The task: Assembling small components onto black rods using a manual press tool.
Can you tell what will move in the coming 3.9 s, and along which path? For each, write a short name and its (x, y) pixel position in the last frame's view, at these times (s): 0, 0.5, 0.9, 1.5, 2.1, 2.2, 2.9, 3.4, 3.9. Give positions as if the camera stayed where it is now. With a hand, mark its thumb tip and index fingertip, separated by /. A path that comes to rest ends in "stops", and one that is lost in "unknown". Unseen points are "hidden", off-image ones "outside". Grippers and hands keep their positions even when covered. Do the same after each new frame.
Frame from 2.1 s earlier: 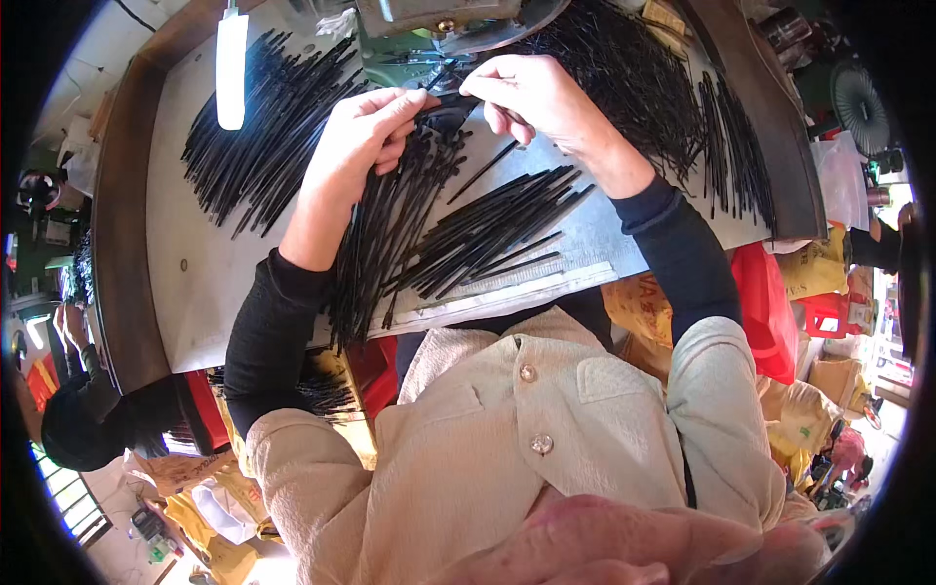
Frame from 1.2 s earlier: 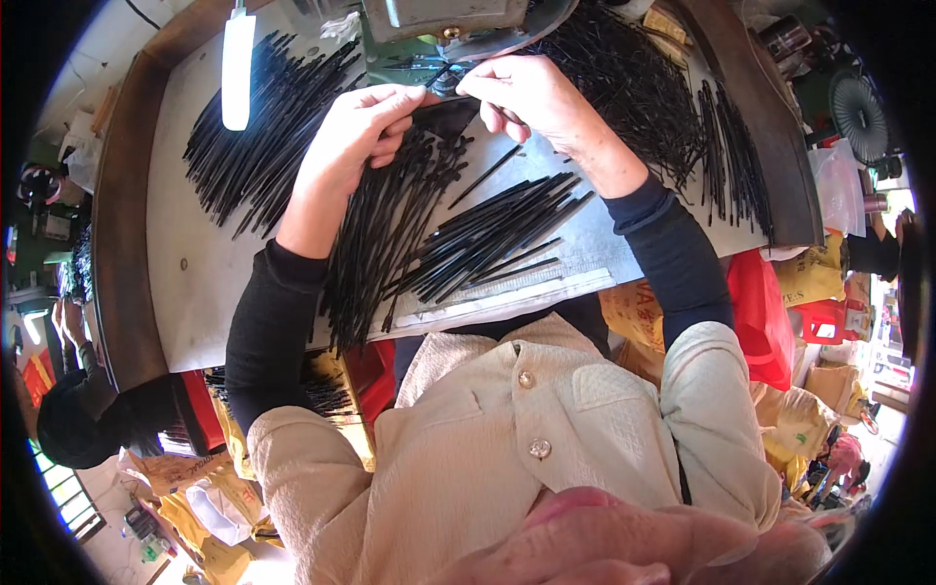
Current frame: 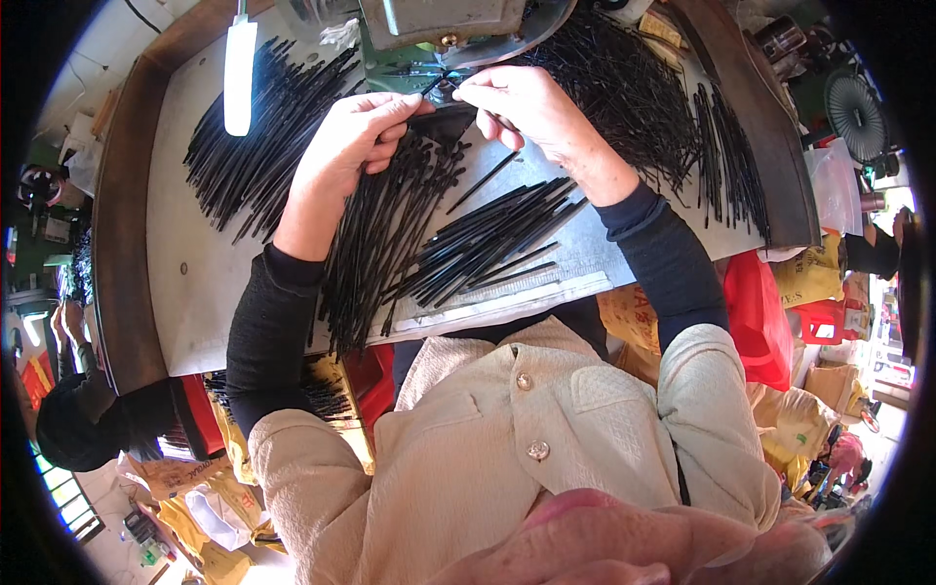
short black rod: (424, 92) (467, 102) (503, 112) (554, 130) (518, 172) (519, 170) (521, 171) (513, 171) (511, 171)
thin black wire link: (455, 86) (472, 85) (487, 85) (508, 85) (460, 103) stops
short black rod: hidden (459, 127) (506, 181) stops
long black channel rib: hidden hidden hidden (340, 132) (401, 139) stops
left hand: (415, 97)/(427, 110) (443, 113)/(453, 124) (485, 176)/(474, 165) (336, 133)/(329, 124) (418, 108)/(424, 117) (420, 107)/(426, 116) (425, 102)/(430, 111) stops
right hand: (468, 93)/(461, 101) (516, 73)/(492, 70) (575, 53)/(552, 45) (521, 89)/(496, 92) (470, 128)/(452, 133) (470, 128)/(455, 131) (473, 123)/(454, 124) (466, 121)/(446, 125) (464, 121)/(446, 123)

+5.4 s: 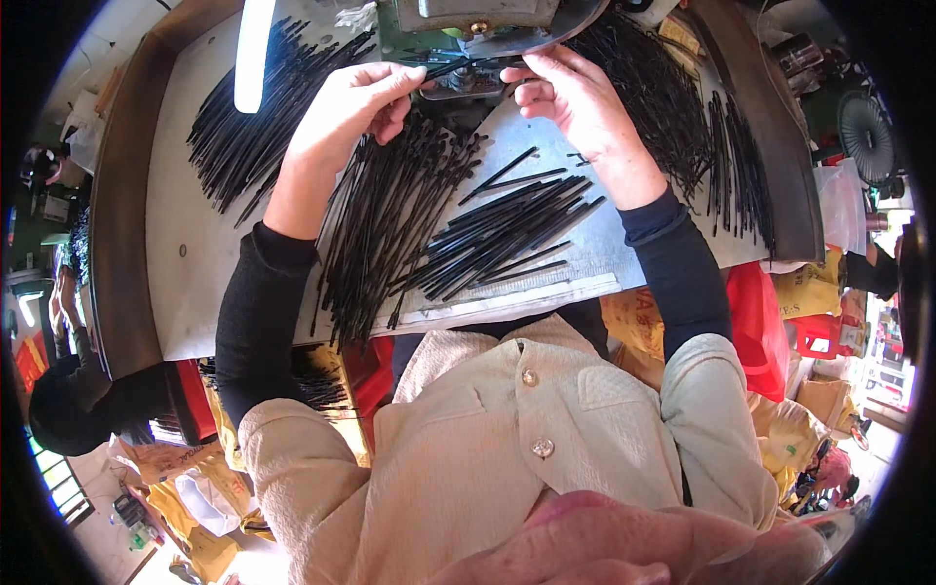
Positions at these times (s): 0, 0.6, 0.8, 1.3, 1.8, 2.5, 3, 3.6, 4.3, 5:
long black channel rib: (436, 72) (443, 70) (447, 65) (458, 104) (477, 108) (508, 184) (508, 175) (506, 172) (505, 162) (505, 164)
long thin black rod: hidden hidden hidden hidden hidden (323, 211) hidden hidden hidden (440, 117)
left hand: (421, 71)/(421, 91) (431, 69)/(432, 85) (432, 66)/(433, 82) (455, 100)/(446, 117) (437, 98)/(426, 102) (388, 115)/(380, 111) (444, 85)/(442, 77) (446, 84)/(450, 76) (457, 66)/(455, 62) (455, 71)/(452, 90)
right hand: (538, 57)/(519, 53) (537, 58)/(519, 56) (540, 58)/(522, 55) (510, 101)/(508, 85) (515, 135)/(507, 119) (496, 164)/(480, 148) (495, 155)/(479, 136) (495, 152)/(480, 135) (496, 130)/(479, 118) (491, 124)/(480, 128)

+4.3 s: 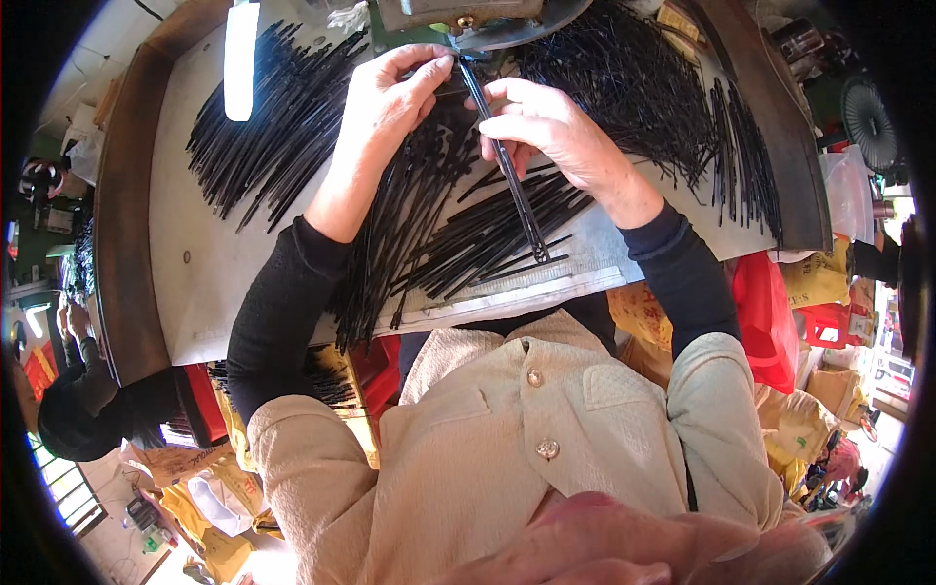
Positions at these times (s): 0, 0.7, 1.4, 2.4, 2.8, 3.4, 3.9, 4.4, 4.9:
long black channel rib: (503, 156) (502, 159) (516, 154) (517, 152) (615, 162) hidden hidden hidden hidden
long thin black rod: hidden (436, 114) (436, 143) (435, 139) hidden hidden hidden hidden hidden
short black rod: (497, 168) (497, 168) (497, 168) (497, 168) (497, 168) (497, 168) (497, 168) (478, 160) (451, 131)
thin black wire link: hidden hidden hidden hidden hidden hidden (628, 164) (663, 147) (524, 113)
left hand: (450, 62)/(448, 58) (448, 67)/(446, 87) (455, 75)/(457, 97) (459, 67)/(458, 99) (486, 114)/(476, 121) (493, 157)/(486, 152) (498, 167)/(492, 161) (487, 156)/(494, 137) (456, 120)/(467, 115)
right hand: (491, 125)/(474, 114) (486, 119)/(476, 123) (475, 116)/(469, 119) (475, 89)/(466, 104) (571, 118)/(555, 122) (665, 126)/(666, 111) (667, 161)/(662, 147) (689, 158)/(693, 152) (560, 133)/(540, 128)

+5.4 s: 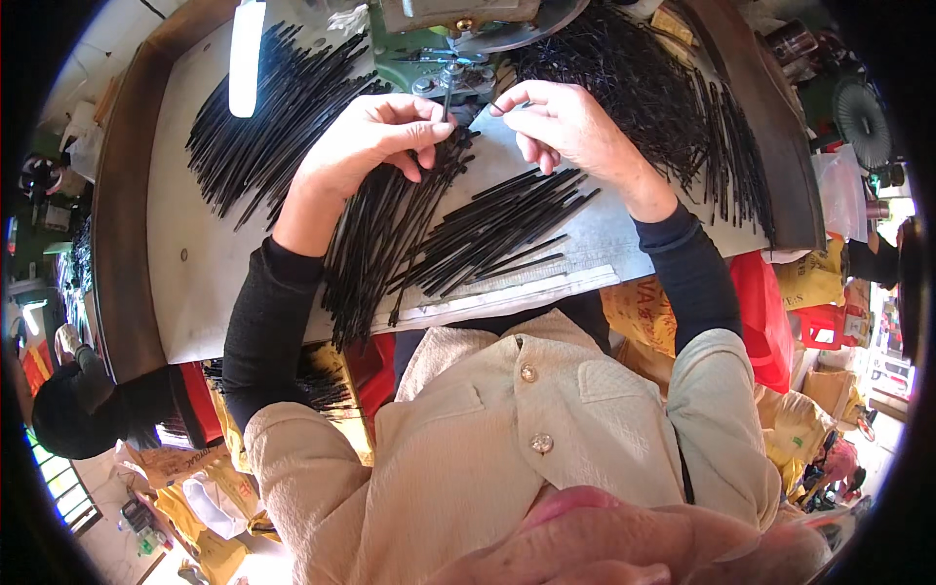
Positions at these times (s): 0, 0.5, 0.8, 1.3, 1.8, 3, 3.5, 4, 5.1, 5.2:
short black rod: (445, 111) (432, 117) (429, 111) (421, 103) (424, 93) (541, 130) (544, 164) (528, 161) stops
thin black wire link: (491, 104) (484, 105) (485, 104) (480, 82) (479, 81) hidden (477, 87) (472, 87) stops
long black channel rib: hidden hidden hidden hidden hidden (352, 112) (373, 104) (410, 122) stops
left hand: (442, 126)/(451, 126) (438, 104)/(442, 122) (433, 100)/(441, 120) (435, 84)/(440, 100) (434, 79)/(440, 95) (349, 115)/(342, 108) (378, 109)/(374, 85) (436, 101)/(432, 93) stops
right hand: (512, 116)/(498, 117) (506, 118)/(492, 119) (507, 117)/(492, 118) (505, 99)/(489, 99) (508, 97)/(491, 97) (539, 64)/(513, 68) (488, 120)/(470, 127) (479, 115)/(464, 121) stops

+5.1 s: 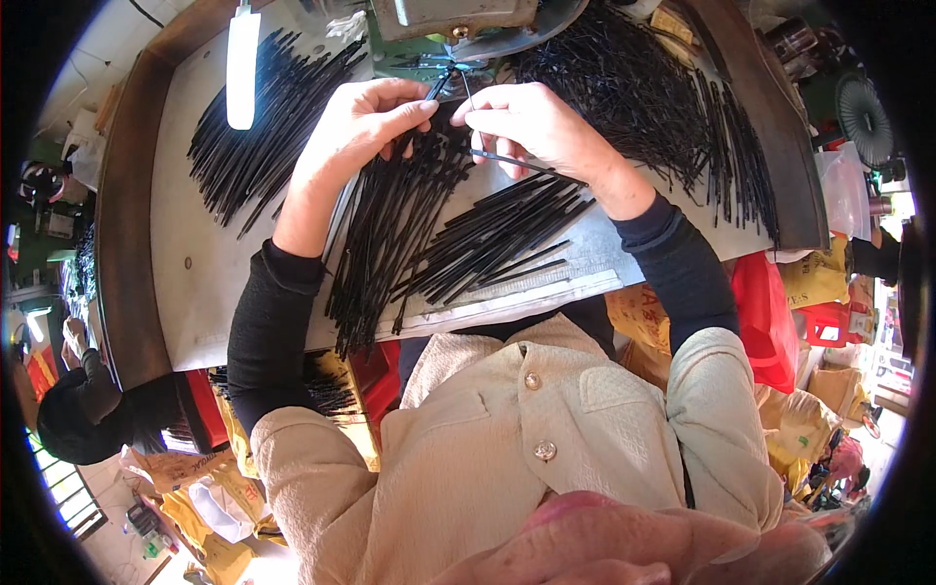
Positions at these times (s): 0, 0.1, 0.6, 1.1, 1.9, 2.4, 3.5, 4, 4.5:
short black rod: (524, 164) (523, 164) (522, 164) (529, 166) (509, 122) (496, 95) hidden hidden hidden
long black channel rib: (407, 132) (407, 131) (407, 131) (402, 134) (418, 150) (438, 140) (430, 82) (438, 76) (436, 71)
left hand: (432, 105)/(429, 97) (432, 104)/(429, 96) (431, 102)/(433, 101) (432, 98)/(436, 105) (451, 116)/(451, 120) (454, 133)/(452, 146) (411, 85)/(424, 97) (422, 79)/(432, 91) (421, 73)/(430, 86)
right hand: (474, 118)/(459, 124) (474, 117)/(458, 124) (471, 116)/(456, 124) (475, 117)/(459, 128) (463, 156)/(463, 166) (494, 111)/(479, 108) (517, 68)/(502, 65) (522, 65)/(509, 59) (523, 60)/(508, 56)

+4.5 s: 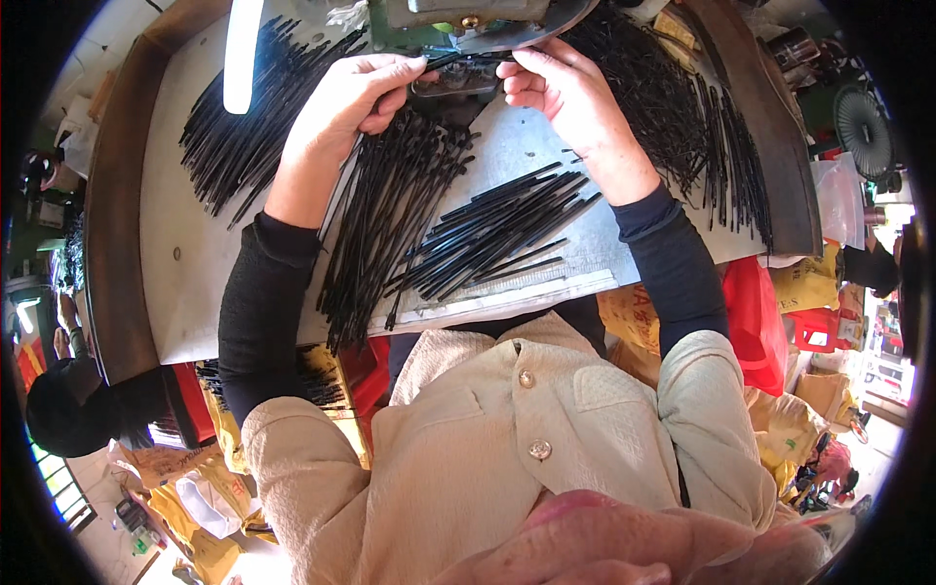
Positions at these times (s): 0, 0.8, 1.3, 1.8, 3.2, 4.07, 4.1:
long black channel rib: (437, 63) (436, 64) (439, 60) (462, 93) (525, 176) (517, 156) (517, 155)
long thin black rod: hidden hidden hidden hidden (429, 185) (424, 148) (423, 146)
left hand: (422, 64)/(430, 78) (416, 66)/(426, 83) (422, 63)/(428, 77) (437, 95)/(441, 113) (451, 109)/(446, 104) (444, 71)/(448, 57) (445, 68)/(448, 55)
right hand: (526, 55)/(511, 51) (521, 57)/(508, 54) (525, 54)/(512, 52) (566, 69)/(546, 56) (510, 158)/(488, 142) (493, 109)/(470, 109) (494, 106)/(470, 106)

